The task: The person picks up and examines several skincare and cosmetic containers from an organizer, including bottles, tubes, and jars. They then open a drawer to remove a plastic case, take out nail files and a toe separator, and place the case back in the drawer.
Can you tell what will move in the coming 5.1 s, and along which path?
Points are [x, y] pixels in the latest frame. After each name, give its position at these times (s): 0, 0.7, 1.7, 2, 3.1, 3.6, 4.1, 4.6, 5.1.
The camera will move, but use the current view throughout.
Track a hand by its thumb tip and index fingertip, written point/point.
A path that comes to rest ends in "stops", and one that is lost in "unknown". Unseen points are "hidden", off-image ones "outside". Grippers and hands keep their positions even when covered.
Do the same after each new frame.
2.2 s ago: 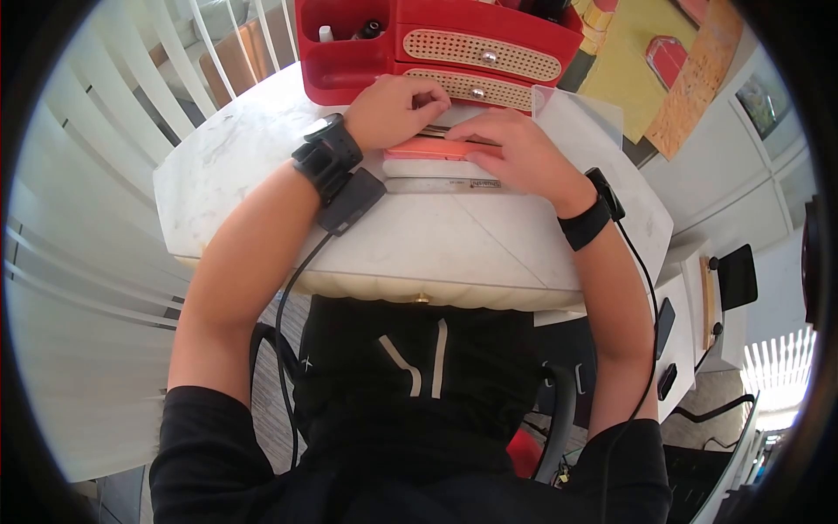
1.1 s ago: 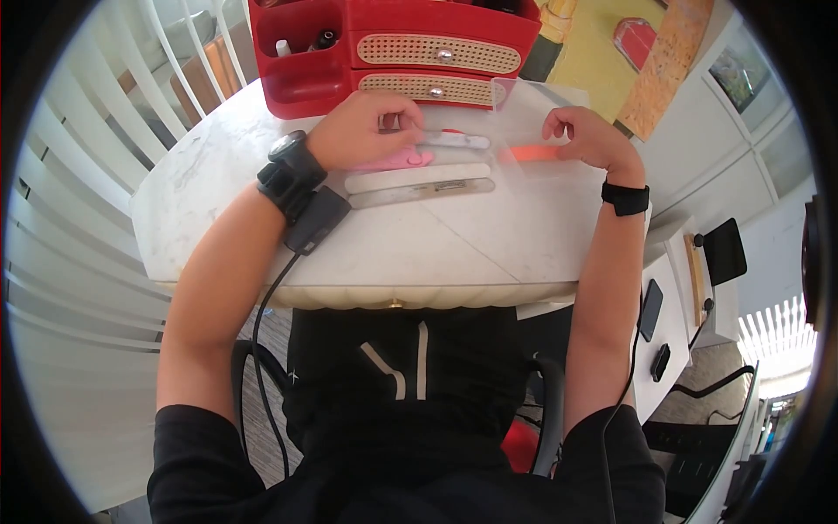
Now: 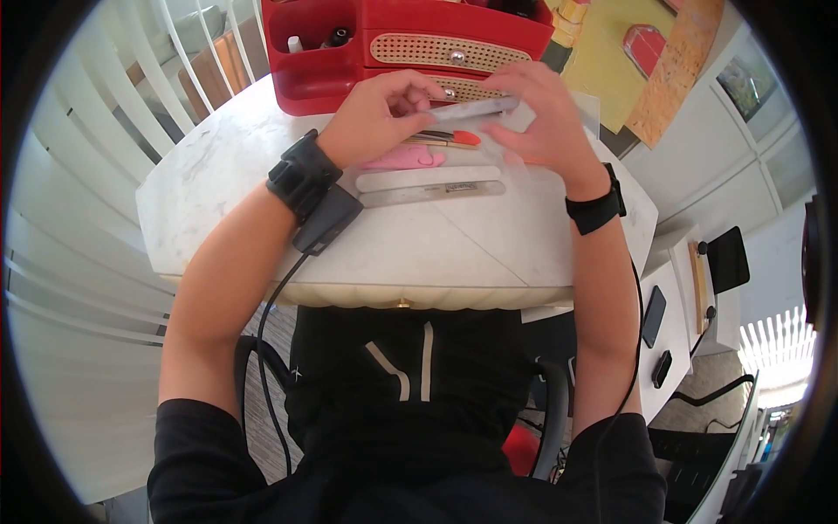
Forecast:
short grey nail buffer: [471, 109] [545, 145] [536, 151] hidden hidden hidden hidden hidden hidden
white nail file: [428, 177] [428, 177] [434, 176] [435, 179] [447, 130] [541, 145] [537, 152] stops
metal nail file in clear sleeve: [432, 193] [432, 193] [432, 193] [432, 193] [432, 193] [439, 193] [440, 200] [444, 158] [437, 134]
left hand: [427, 119]/[438, 99] [426, 188]/[442, 157] [422, 189]/[443, 162] [418, 185]/[441, 163] [437, 120]/[441, 95] [430, 207]/[428, 184] [424, 206]/[441, 184] [434, 163]/[441, 137] [438, 120]/[426, 105]
right hand: [492, 117]/[494, 93] [576, 161]/[569, 145] [554, 160]/[561, 146] [530, 171]/[533, 164] [486, 130]/[472, 113] [570, 156]/[560, 138] [552, 150]/[555, 132] [479, 140]/[480, 107] [478, 137]/[470, 115]

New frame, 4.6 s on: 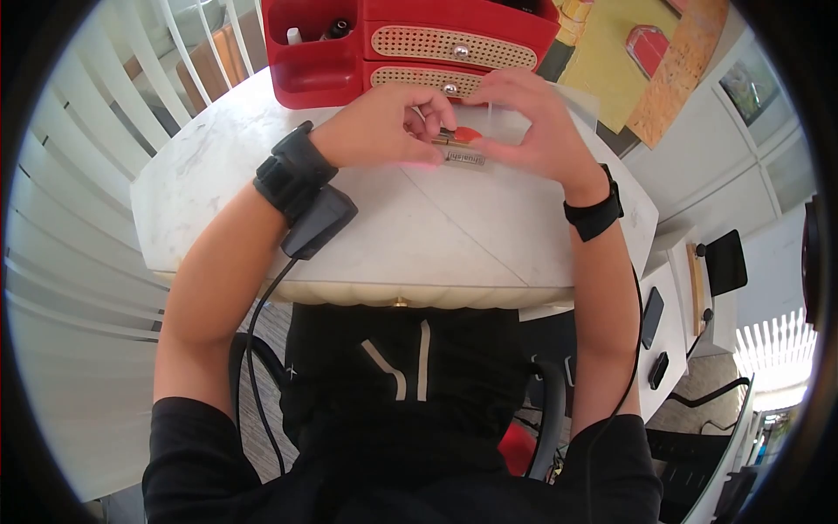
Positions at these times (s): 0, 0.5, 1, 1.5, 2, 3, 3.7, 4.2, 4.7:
metal nail file in clear sleeve: [445, 153] [438, 128] [548, 139] [542, 147] [542, 146] hidden hidden hidden hidden
orange-tipped and gold manicure tools: [453, 136] [453, 136] [453, 136] [453, 136] [437, 136] [428, 121] [446, 96] stops
left hand: [434, 158]/[442, 132] [439, 115]/[427, 98] [407, 126]/[419, 109] [410, 133]/[420, 111] [401, 134]/[418, 113] [395, 117]/[416, 102] [410, 100]/[428, 78] [412, 105]/[434, 84] [421, 105]/[444, 85]
right hand: [481, 136]/[483, 102] [480, 132]/[472, 110] [576, 156]/[569, 138] [574, 163]/[571, 147] [556, 129]/[569, 124] [510, 105]/[527, 107] [499, 115]/[498, 103] [495, 122]/[492, 102] [485, 120]/[482, 75]

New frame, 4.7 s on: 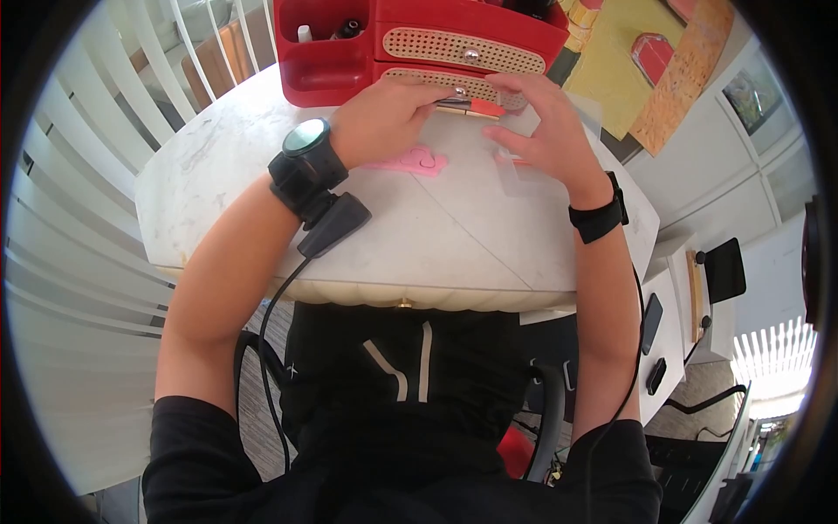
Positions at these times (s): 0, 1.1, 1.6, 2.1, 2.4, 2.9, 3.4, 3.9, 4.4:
orange-tipped and gold manicure tools: [461, 105] [556, 148] [545, 152] [545, 152] hidden hidden hidden hidden hidden
pink toe separators: [407, 161] [407, 161] [414, 167] [424, 150] [436, 118] [456, 118] [457, 119] [548, 168] [548, 175]
left hand: [429, 109]/[452, 90] [419, 107]/[429, 70] [420, 162]/[436, 130] [408, 159]/[445, 121] [423, 130]/[459, 83] [446, 132]/[475, 79] [451, 133]/[472, 80] [445, 120]/[457, 84] [443, 126]/[460, 98]
right hand: [492, 126]/[491, 82] [582, 165]/[580, 154] [567, 127]/[579, 136] [526, 102]/[539, 110] [505, 115]/[511, 94] [478, 142]/[473, 106] [489, 139]/[485, 102] [576, 165]/[559, 143] [547, 143]/[539, 141]

